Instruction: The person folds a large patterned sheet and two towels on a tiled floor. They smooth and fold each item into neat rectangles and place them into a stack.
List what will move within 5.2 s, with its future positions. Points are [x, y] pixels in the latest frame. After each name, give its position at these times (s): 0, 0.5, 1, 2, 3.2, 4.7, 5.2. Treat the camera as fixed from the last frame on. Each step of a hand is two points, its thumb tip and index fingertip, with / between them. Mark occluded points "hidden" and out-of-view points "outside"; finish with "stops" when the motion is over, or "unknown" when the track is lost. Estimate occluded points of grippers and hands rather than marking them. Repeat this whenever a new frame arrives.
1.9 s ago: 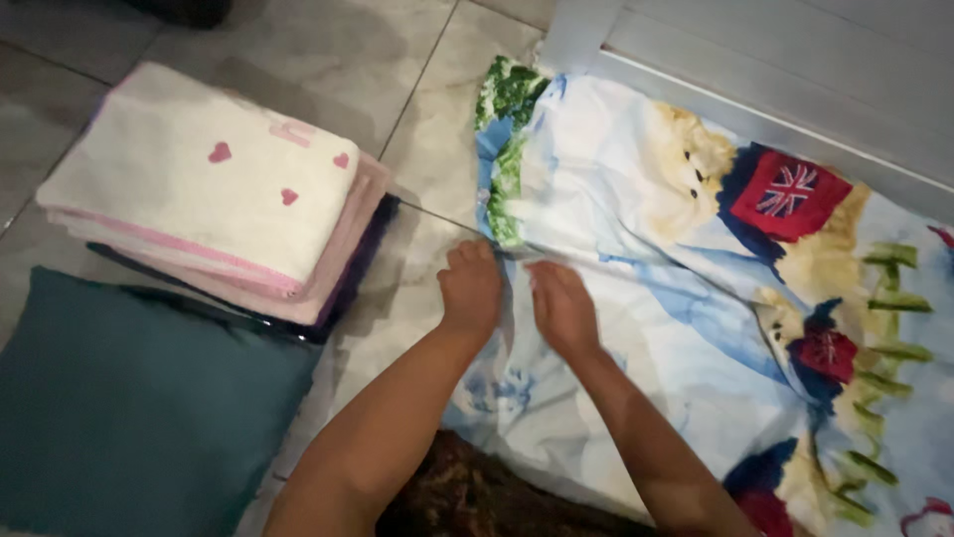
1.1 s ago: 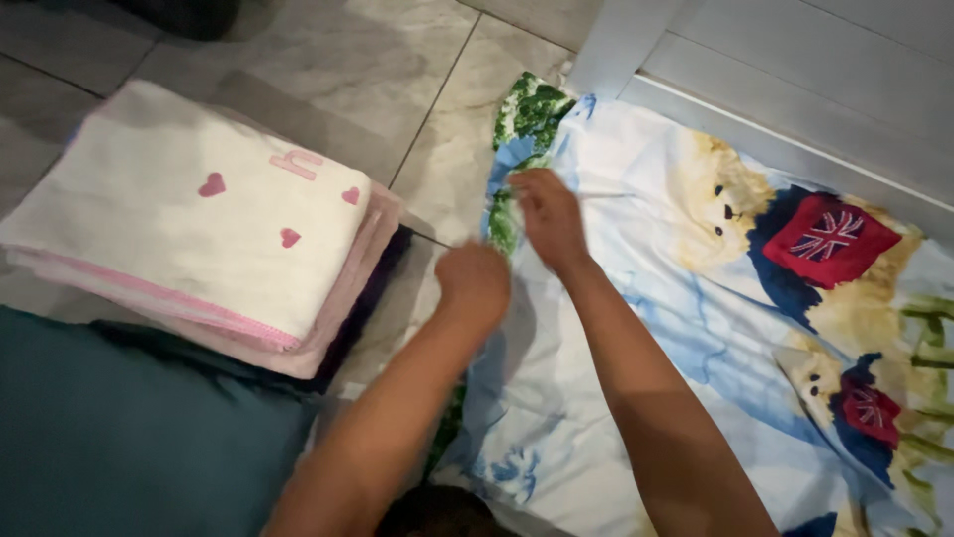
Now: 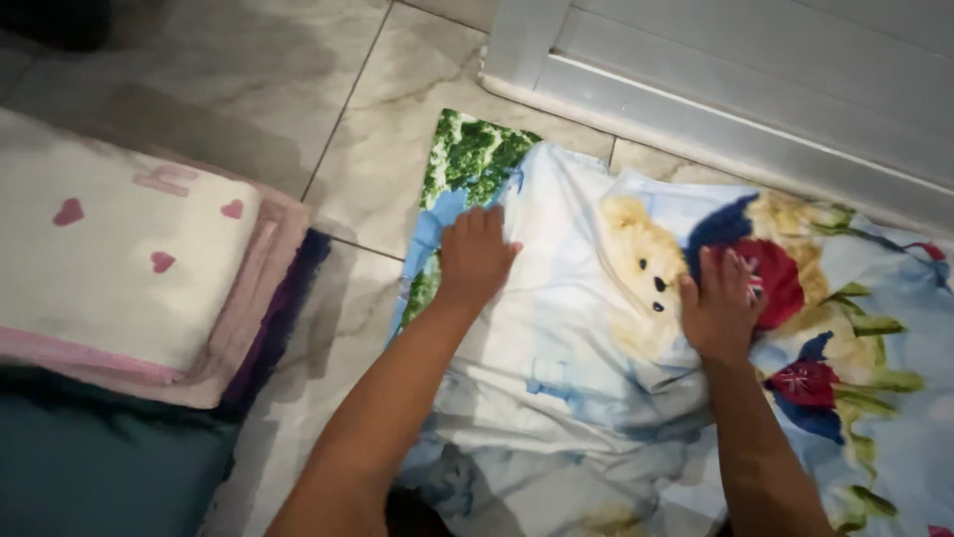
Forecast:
light blue teddy bear patterned sheet: [701, 373] [689, 388] [675, 379] [658, 380] [683, 359] [692, 364] [677, 315]
left hand: [516, 246]/[497, 209] [567, 263]/[533, 242] [550, 290]/[537, 276] [504, 168]/[517, 160] [461, 179]/[434, 176] [470, 180]/[447, 175] [478, 128]/[436, 85]
right hand: [685, 280]/[710, 252] [686, 275]/[695, 242] [681, 247]/[677, 221] [553, 182]/[551, 167] [632, 202]/[637, 177] [640, 199]/[654, 176] [644, 144]/[676, 103]

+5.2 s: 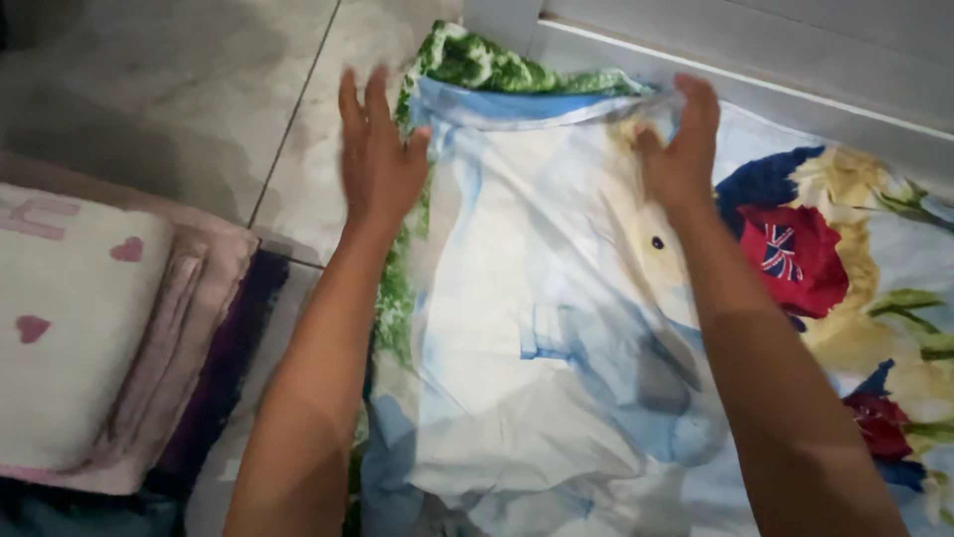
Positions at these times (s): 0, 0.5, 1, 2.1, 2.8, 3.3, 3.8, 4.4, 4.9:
light blue teddy bear patterned sheet: [678, 328] [667, 333] [726, 371] [757, 368] [751, 396] [713, 386] [700, 397] [671, 399] [674, 407]
left hand: [439, 113]/[385, 63] [410, 158]/[379, 168] [405, 226]/[359, 243] [345, 323]/[324, 308] [544, 398]/[498, 307] [502, 362]/[491, 356] [612, 455]/[612, 350] [685, 278]/[702, 229] [652, 280]/[650, 234]
right hand: [641, 125]/[677, 75] [626, 159]/[638, 129] [635, 278]/[645, 235] [601, 460]/[611, 404] [722, 465]/[735, 409] [707, 454]/[728, 405] [672, 461]/[691, 415] [871, 302]/[884, 268] [798, 417]/[831, 368]

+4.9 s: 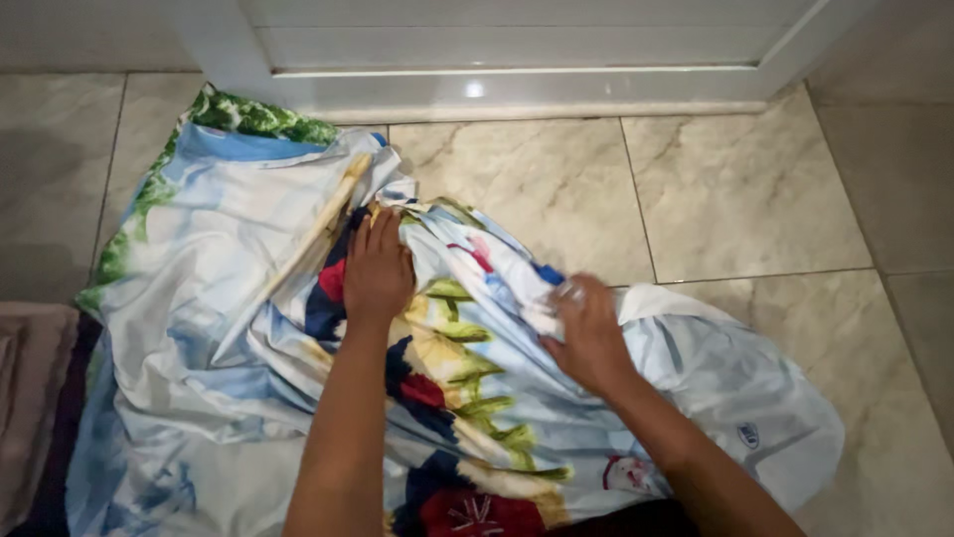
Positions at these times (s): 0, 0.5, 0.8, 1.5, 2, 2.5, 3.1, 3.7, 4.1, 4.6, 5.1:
light blue teddy bear patterned sheet: [440, 351] [425, 358] [431, 352] [446, 328] [457, 336] [506, 334] [556, 339] [555, 355] [598, 337] [626, 346] [538, 335]
left hand: [406, 250]/[394, 213] [399, 249]/[389, 214] [410, 250]/[402, 217] [393, 244]/[372, 212] [656, 244]/[697, 209] [656, 267]/[687, 230] [728, 372]/[733, 338] [629, 253]/[653, 211] [725, 209]/[735, 188] [795, 184]/[784, 158] [465, 138]/[457, 127]
right hand: [548, 341]/[560, 294] [554, 340]/[536, 295] [606, 308]/[601, 266] [656, 258]/[687, 224] [759, 426]/[822, 400] [783, 419]/[812, 396] [864, 468]/[873, 469] [768, 442]/[810, 437] [887, 465]/[882, 453] outside/[936, 524] outside/[492, 442]

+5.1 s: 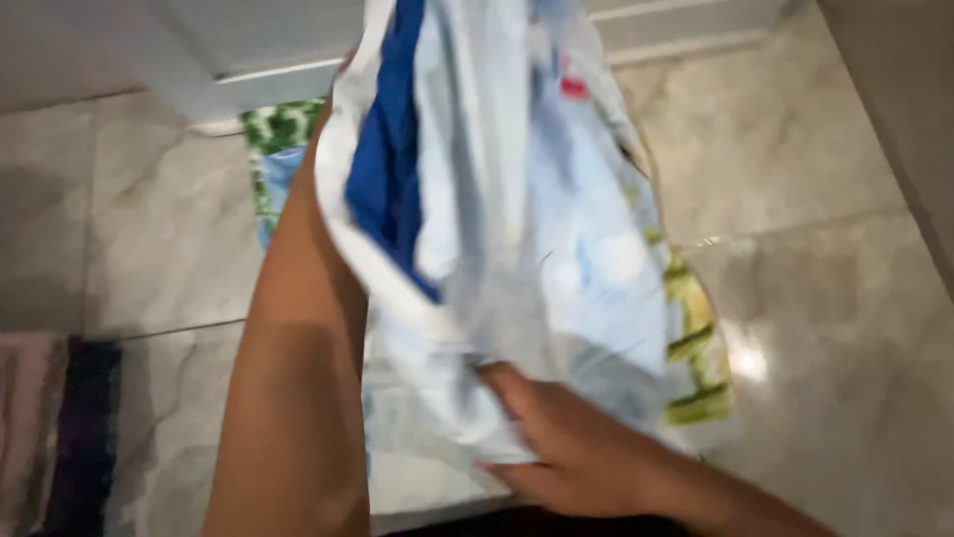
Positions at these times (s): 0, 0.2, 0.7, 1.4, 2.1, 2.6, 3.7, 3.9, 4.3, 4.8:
light blue teddy bear patterned sheet: [514, 261] [493, 273] [469, 271] [461, 281] [462, 284] [455, 295] [465, 278] [461, 270] [451, 276] [453, 254]
left hand: [412, 66]/[405, 59] [337, 140]/[338, 136] [358, 149]/[354, 122] [373, 252]/[300, 190] [381, 456]/[376, 394] [344, 478]/[335, 451] [296, 505]/[287, 489] [261, 440]/[252, 436] [304, 476]/[279, 473] [294, 467]/[272, 464]
right hand: [492, 463]/[474, 369] [378, 455]/[375, 390] [393, 464]/[349, 428] [422, 426]/[393, 391] [539, 365]/[545, 316] [536, 431]/[549, 369] [727, 362]/[716, 355] [699, 368]/[691, 357] [689, 372]/[676, 363] [711, 353]/[698, 344]

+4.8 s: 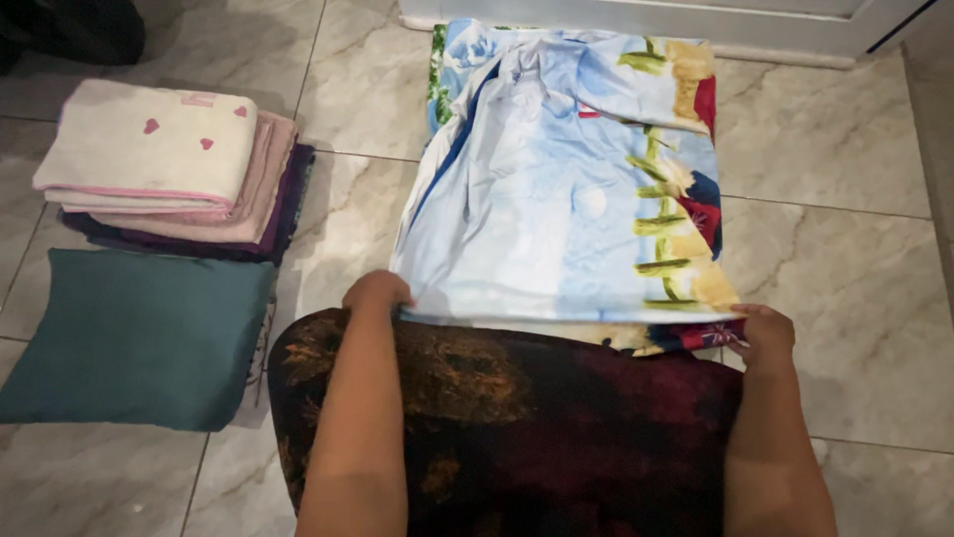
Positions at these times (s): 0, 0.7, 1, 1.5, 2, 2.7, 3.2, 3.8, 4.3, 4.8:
light blue teddy bear patterned sheet: [569, 182] [563, 190] [543, 178] [550, 195] [552, 197] [562, 197] [570, 177] [565, 190] [560, 202] [557, 209]
left hand: [411, 299]/[395, 295] [441, 300]/[423, 306] [392, 235]/[364, 236] [580, 365]/[589, 315] [630, 354]/[630, 299] [672, 343]/[663, 341] [666, 348]/[673, 329] [631, 321]/[630, 273] [608, 267]/[610, 231] [538, 225]/[540, 195]
right hand: [744, 313]/[735, 305] [733, 305]/[719, 296] [706, 307]/[693, 300] [674, 315]/[660, 311] [662, 331]/[656, 322] [704, 176]/[699, 186] [720, 118]/[736, 110] [673, 227]/[696, 197] [616, 265]/[640, 228] [678, 242]/[705, 211]

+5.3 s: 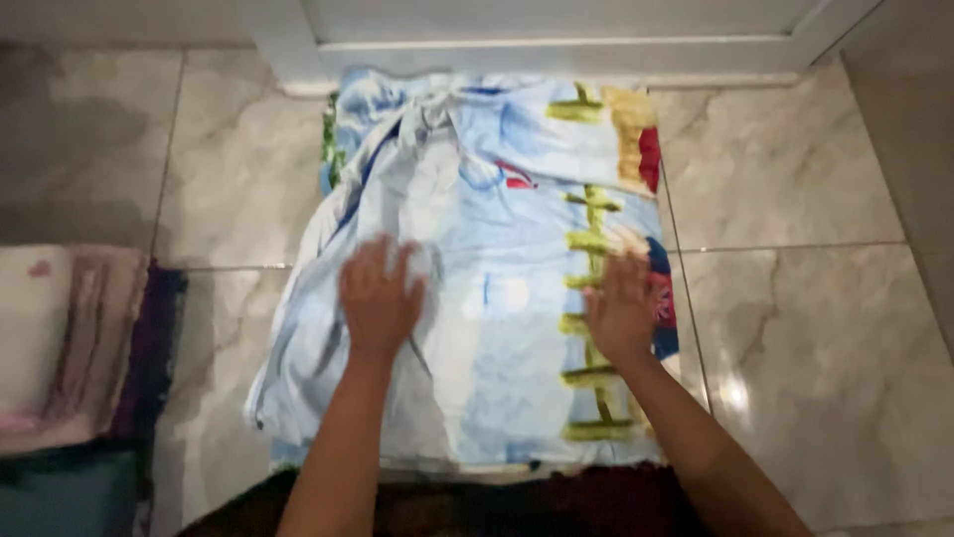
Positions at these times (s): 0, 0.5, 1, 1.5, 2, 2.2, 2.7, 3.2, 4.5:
light blue teddy bear patterned sheet: [477, 276] [479, 271] [487, 312] [465, 295] [456, 287] [457, 267] [469, 277] [469, 288] [450, 290]
left hand: [420, 279]/[406, 246] [362, 289]/[315, 275] [336, 291]/[323, 289] [583, 174]/[577, 145] [628, 182]/[620, 156] [616, 103]/[603, 82] [516, 129]/[506, 113] [377, 262]/[363, 206] [318, 434]/[305, 360]
right hand: [583, 287]/[604, 251] [636, 283]/[657, 254] [656, 311]/[674, 299] [621, 245]/[639, 226] [631, 270]/[651, 253] [626, 265]/[653, 253] [625, 255]/[651, 238] [581, 246]/[590, 214] [590, 386]/[599, 359]

